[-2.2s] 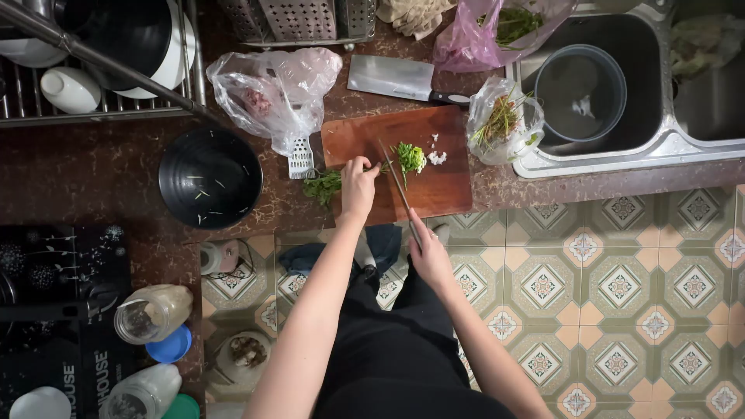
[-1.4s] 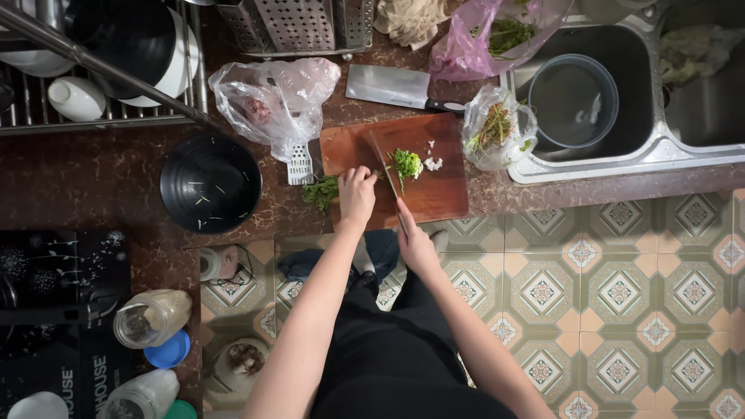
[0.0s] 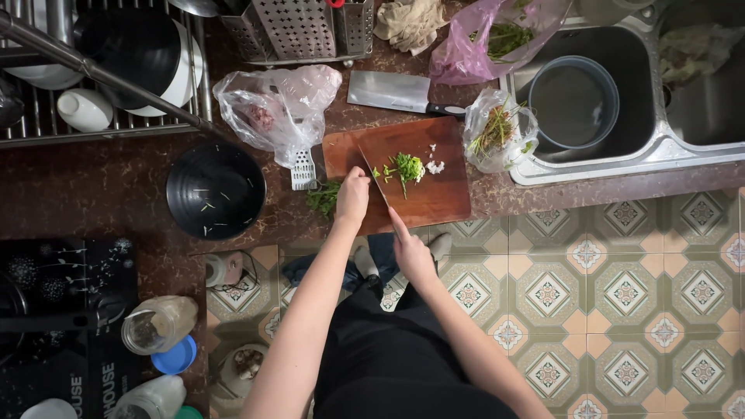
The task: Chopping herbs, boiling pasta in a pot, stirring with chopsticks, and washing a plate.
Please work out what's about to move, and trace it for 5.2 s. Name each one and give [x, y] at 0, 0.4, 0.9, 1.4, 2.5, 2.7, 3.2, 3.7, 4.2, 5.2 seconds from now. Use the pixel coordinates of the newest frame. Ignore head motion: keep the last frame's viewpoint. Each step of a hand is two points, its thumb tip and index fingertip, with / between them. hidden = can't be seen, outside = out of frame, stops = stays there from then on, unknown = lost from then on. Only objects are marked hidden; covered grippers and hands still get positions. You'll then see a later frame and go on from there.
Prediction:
chef's knife with pointed blade: [380, 190] [395, 191] [381, 188] [378, 197] [374, 191] [378, 188] [369, 190] [379, 203] [374, 185] [383, 195]
bunch of green herbs: [329, 197] [331, 194] [332, 197] [330, 196] [328, 196] [327, 192] [329, 193] [346, 189] [343, 186] [356, 184]

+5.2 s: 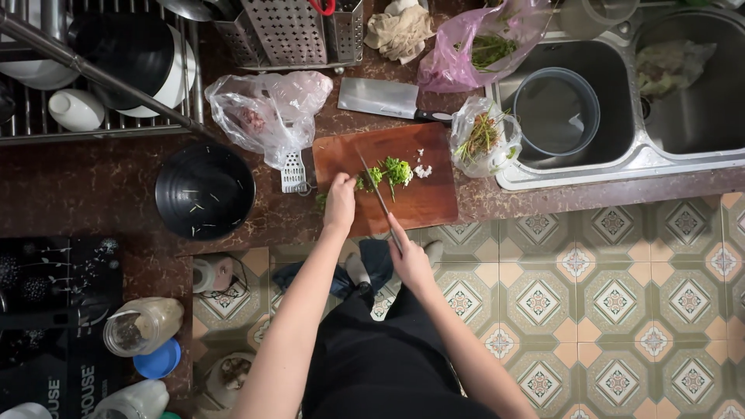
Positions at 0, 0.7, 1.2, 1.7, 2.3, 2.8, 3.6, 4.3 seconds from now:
chef's knife with pointed blade: [378, 197] [370, 188] [364, 195] [360, 202] [363, 203] [366, 200] [360, 209] [356, 211]
left hand: [353, 185]/[355, 182] [348, 188]/[351, 187] [347, 189]/[350, 187] [346, 189]/[348, 187] [347, 193]/[349, 191] [346, 196]/[349, 190] [342, 195]/[343, 190] [341, 200]/[342, 196]
right hand: [390, 243]/[392, 213] [382, 233]/[383, 204] [375, 235]/[375, 203] [379, 248]/[376, 218] [384, 247]/[381, 218] [379, 242]/[378, 209] [379, 250]/[374, 219] [377, 253]/[371, 223]

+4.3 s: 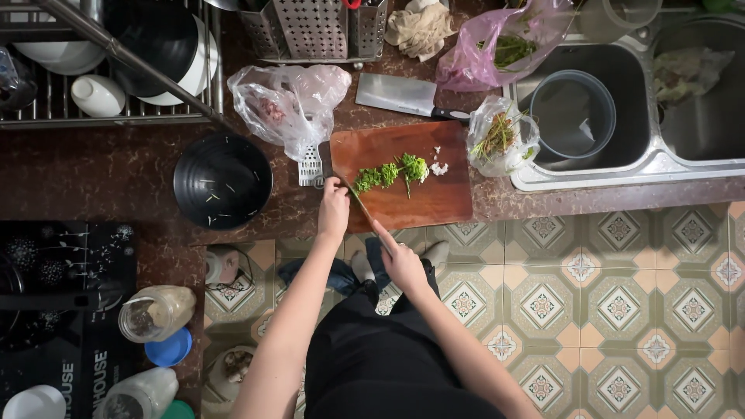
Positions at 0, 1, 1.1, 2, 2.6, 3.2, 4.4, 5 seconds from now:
chef's knife with pointed blade: [362, 207] [379, 193] [376, 196] [367, 201] [365, 202] [373, 194] [389, 198] [410, 214]
bunch of green herbs: [364, 182] [368, 176] [368, 176] [367, 181] [369, 182] [365, 180] [364, 161] [356, 165]
left hand: [347, 195]/[347, 192] [357, 183]/[359, 181] [353, 182]/[354, 174] [352, 189]/[352, 187] [352, 190]/[349, 190] [352, 192]/[350, 186] [358, 184]/[357, 169] [347, 173]/[338, 173]
right hand: [383, 250]/[377, 219] [389, 242]/[394, 211] [389, 244]/[391, 212] [385, 249]/[381, 217] [380, 250]/[378, 218] [380, 237]/[386, 206] [415, 232]/[400, 211] [445, 247]/[433, 229]

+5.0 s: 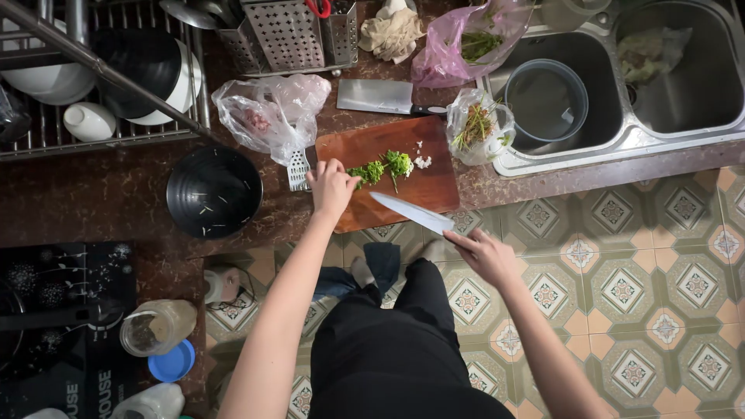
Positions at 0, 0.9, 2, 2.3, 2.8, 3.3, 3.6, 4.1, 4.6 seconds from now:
chef's knife with pointed blade: [421, 218] [388, 242] hidden hidden hidden hidden hidden hidden hidden
bunch of green herbs: [367, 173] [353, 229] hidden hidden hidden hidden hidden hidden hidden
left hand: [358, 182]/[350, 182] [329, 233]/[319, 203] outside outside outside outside outside outside outside
right hand: [458, 249]/[445, 231] [413, 245]/[391, 236] outside outside outside outside outside outside outside

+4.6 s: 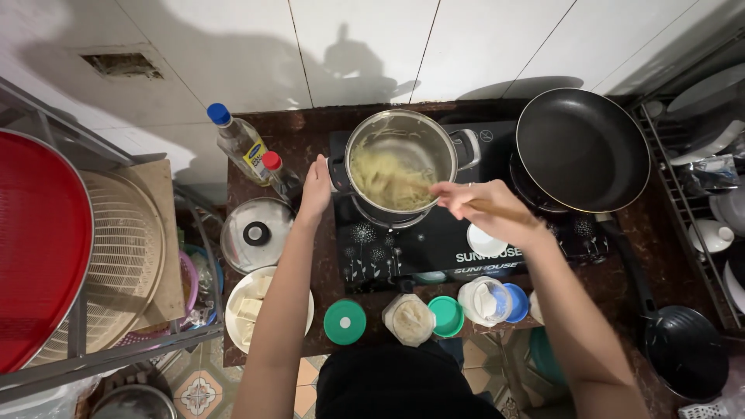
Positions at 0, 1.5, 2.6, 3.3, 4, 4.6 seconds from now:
pair of long wooden chopsticks: [463, 201] [456, 212] [509, 147] [469, 212] [482, 197] [492, 191]
right hand: [452, 211]/[463, 219] [446, 221]/[460, 234] [479, 145]/[483, 160] [461, 216]/[464, 223] [469, 210]/[476, 213] [472, 195]/[486, 209]

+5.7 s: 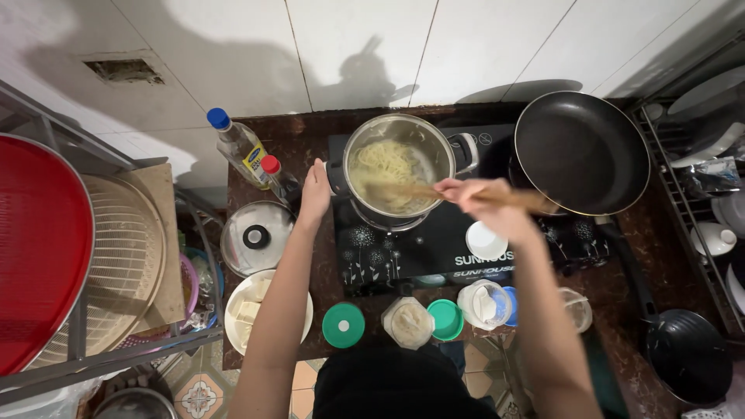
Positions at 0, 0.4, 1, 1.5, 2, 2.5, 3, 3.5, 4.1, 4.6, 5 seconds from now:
pair of long wooden chopsticks: [461, 196] [472, 190] [463, 205] [490, 210] [471, 186] [508, 186] [467, 161] [465, 195] [519, 181] [483, 200] [509, 207]
right hand: [456, 202]/[461, 211] [461, 188]/[464, 202] [444, 205]/[455, 215] [472, 208]/[490, 225] [457, 185]/[456, 190] [477, 193]/[499, 202] [445, 161]/[456, 176] [453, 203]/[474, 212] [500, 182]/[530, 195] [486, 188]/[482, 191] [529, 200]/[527, 202]

